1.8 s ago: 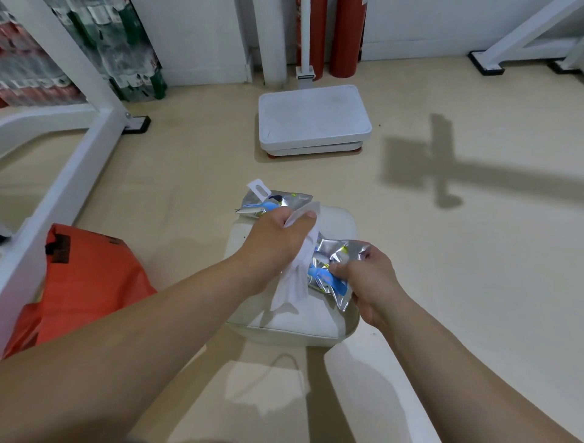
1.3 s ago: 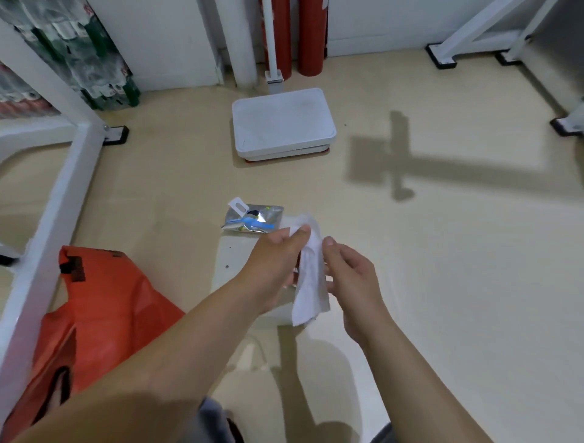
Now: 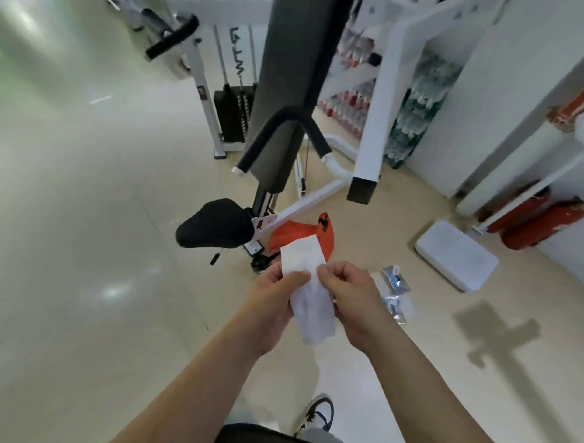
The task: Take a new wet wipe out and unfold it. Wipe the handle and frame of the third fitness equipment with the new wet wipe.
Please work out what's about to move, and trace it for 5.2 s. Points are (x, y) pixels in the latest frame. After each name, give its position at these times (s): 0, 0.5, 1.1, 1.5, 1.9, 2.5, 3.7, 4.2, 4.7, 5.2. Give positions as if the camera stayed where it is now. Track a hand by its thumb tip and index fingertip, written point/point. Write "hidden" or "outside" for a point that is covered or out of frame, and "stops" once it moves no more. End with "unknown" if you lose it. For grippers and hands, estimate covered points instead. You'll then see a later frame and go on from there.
white wet wipe: (308, 290) outside outside outside outside outside outside outside outside outside
left hand: (306, 280)/(312, 268) outside outside outside outside outside outside outside outside outside
right hand: (317, 269)/(316, 277) outside outside outside outside outside outside outside outside outside

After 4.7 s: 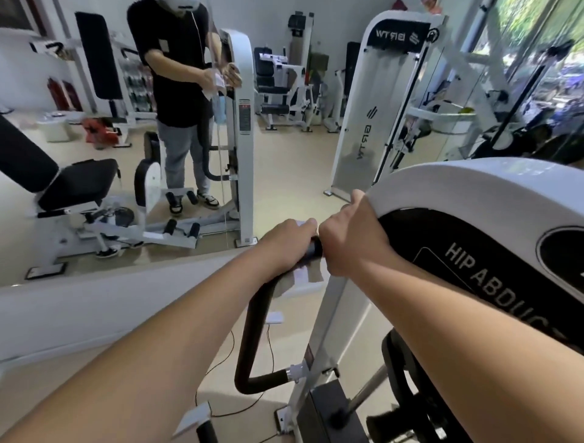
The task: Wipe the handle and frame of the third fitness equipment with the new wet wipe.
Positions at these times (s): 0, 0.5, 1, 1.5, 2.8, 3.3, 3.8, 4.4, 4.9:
white wet wipe: (299, 272) (291, 234) (313, 244) (292, 247) (290, 237) (290, 278) (280, 236) (328, 250) (302, 294)
left hand: (311, 222)/(305, 248) (304, 228)/(301, 243) (311, 256)/(309, 243) (301, 259)/(286, 253) (301, 232)/(303, 252) (293, 231)/(293, 239) (293, 227)/(293, 255) (317, 282)/(321, 242) (294, 302)/(303, 259)
right hand: (339, 245)/(338, 248) (339, 244)/(340, 248) (340, 245)/(334, 246) (340, 244)/(339, 250) (335, 240)/(342, 249) (335, 242)/(339, 247) (339, 246)/(341, 251) (349, 243)/(358, 208) (339, 242)/(356, 222)

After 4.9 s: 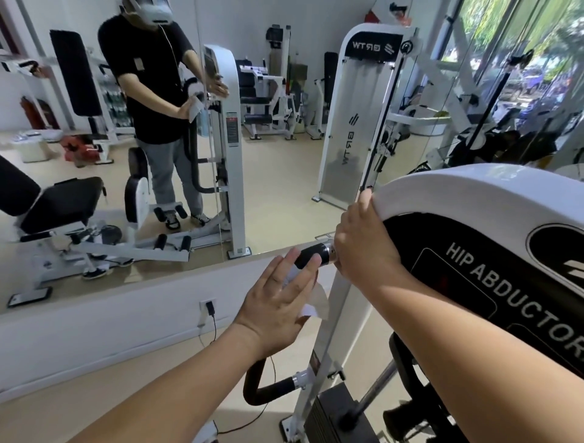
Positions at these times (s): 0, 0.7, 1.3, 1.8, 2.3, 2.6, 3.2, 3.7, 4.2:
white wet wipe: (310, 300) (269, 281) (313, 249) (280, 290) (266, 335) (275, 294) (266, 298) (276, 307) (280, 316)
left hand: (303, 307)/(309, 266) (239, 240)/(252, 263) (312, 242)/(313, 247) (259, 264)/(280, 283) (249, 315)/(270, 331) (258, 276)/(285, 282) (263, 297)/(273, 287) (251, 284)/(280, 293) (272, 281)/(282, 301)
right hand: (342, 247)/(356, 227) (339, 247)/(356, 238) (343, 245)/(354, 236) (302, 294)/(303, 254) (309, 283)/(296, 271) (308, 283)/(301, 272) (305, 276)/(300, 268) stops

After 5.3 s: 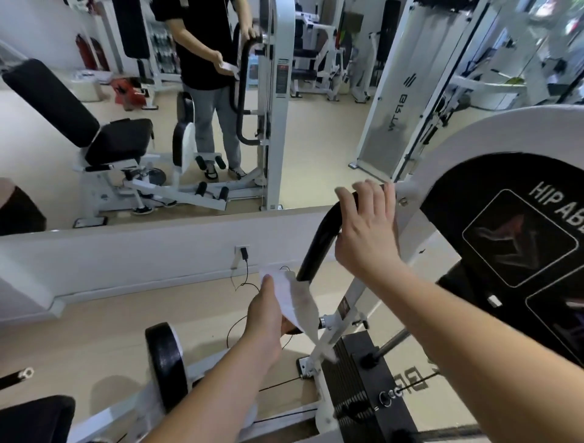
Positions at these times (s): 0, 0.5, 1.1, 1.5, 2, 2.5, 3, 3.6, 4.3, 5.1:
white wet wipe: (295, 303) (311, 290) (331, 241) (316, 270) (310, 278) (300, 287) (294, 290) (291, 298) (290, 340) (278, 300)
left hand: (268, 273)/(282, 283) (305, 269)/(314, 275) (276, 265)/(286, 272) (279, 281)/(284, 282) (275, 297)/(283, 296) (276, 308)/(284, 308) (271, 309)/(282, 315) (269, 326)/(275, 321) (275, 328)/(290, 337) (278, 291)/(297, 301)
right hand: (352, 236)/(346, 197) (327, 266)/(307, 277) (313, 252)/(330, 222) (302, 277)/(305, 261) (300, 290)/(298, 275) (296, 305)/(290, 284) (293, 308)/(288, 287) (290, 316)/(290, 290) (300, 331)/(300, 327) (293, 275)/(302, 283)

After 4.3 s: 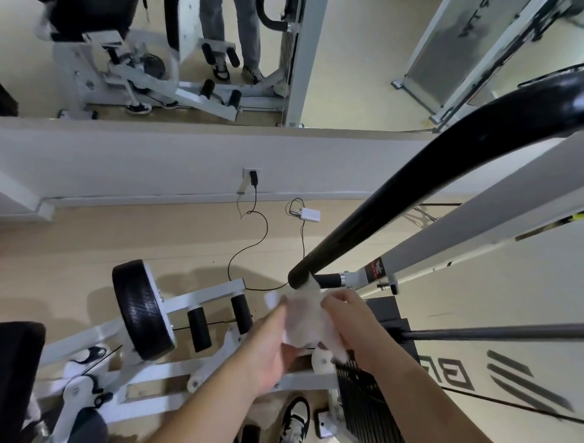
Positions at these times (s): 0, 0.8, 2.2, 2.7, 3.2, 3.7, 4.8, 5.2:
white wet wipe: (306, 315) (294, 254) (289, 260) (283, 265) (284, 313) (316, 315) (310, 273) (323, 273)
left hand: (286, 298)/(305, 309) (295, 243)/(318, 258) (292, 252)/(305, 269) (286, 260)/(304, 272) (272, 294)/(276, 295) (307, 335)/(304, 324) (271, 302)/(275, 296) (272, 318)/(278, 313)
right hand: (321, 306)/(321, 298) (325, 231)/(339, 248) (321, 228)/(334, 245) (324, 229)/(334, 243) (305, 264)/(319, 271) (336, 283)/(327, 300) (299, 295)/(295, 283) (310, 292)/(307, 275)

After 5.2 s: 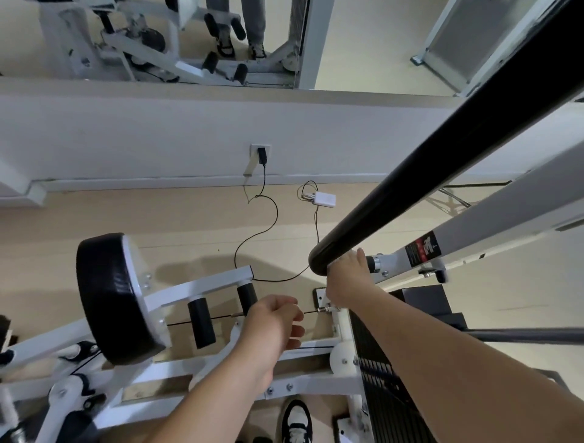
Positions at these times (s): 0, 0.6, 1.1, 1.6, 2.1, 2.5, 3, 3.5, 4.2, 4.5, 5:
white wet wipe: (351, 255) (341, 332) (319, 228) (281, 255) (267, 213) (303, 242) (299, 241) (313, 233) (293, 257) (314, 301) (351, 261)
left hand: (289, 311)/(297, 304) (330, 289)/(359, 306) (323, 229)/(346, 230) (255, 241)/(273, 264) (267, 195)/(278, 222) (308, 228)/(330, 251) (294, 242)/(303, 254) (311, 239)/(329, 245) (271, 258)/(290, 264) (304, 272)/(316, 288) (317, 282)/(322, 286)
right hand: (336, 279)/(330, 258) (350, 320)/(331, 307) (339, 204)/(347, 218) (338, 209)/(350, 220) (338, 207)/(349, 218) (339, 207)/(350, 218) (339, 208)/(350, 217) (340, 208)/(352, 222) (340, 205)/(349, 217) (320, 264)/(321, 288) (358, 278)/(344, 261)

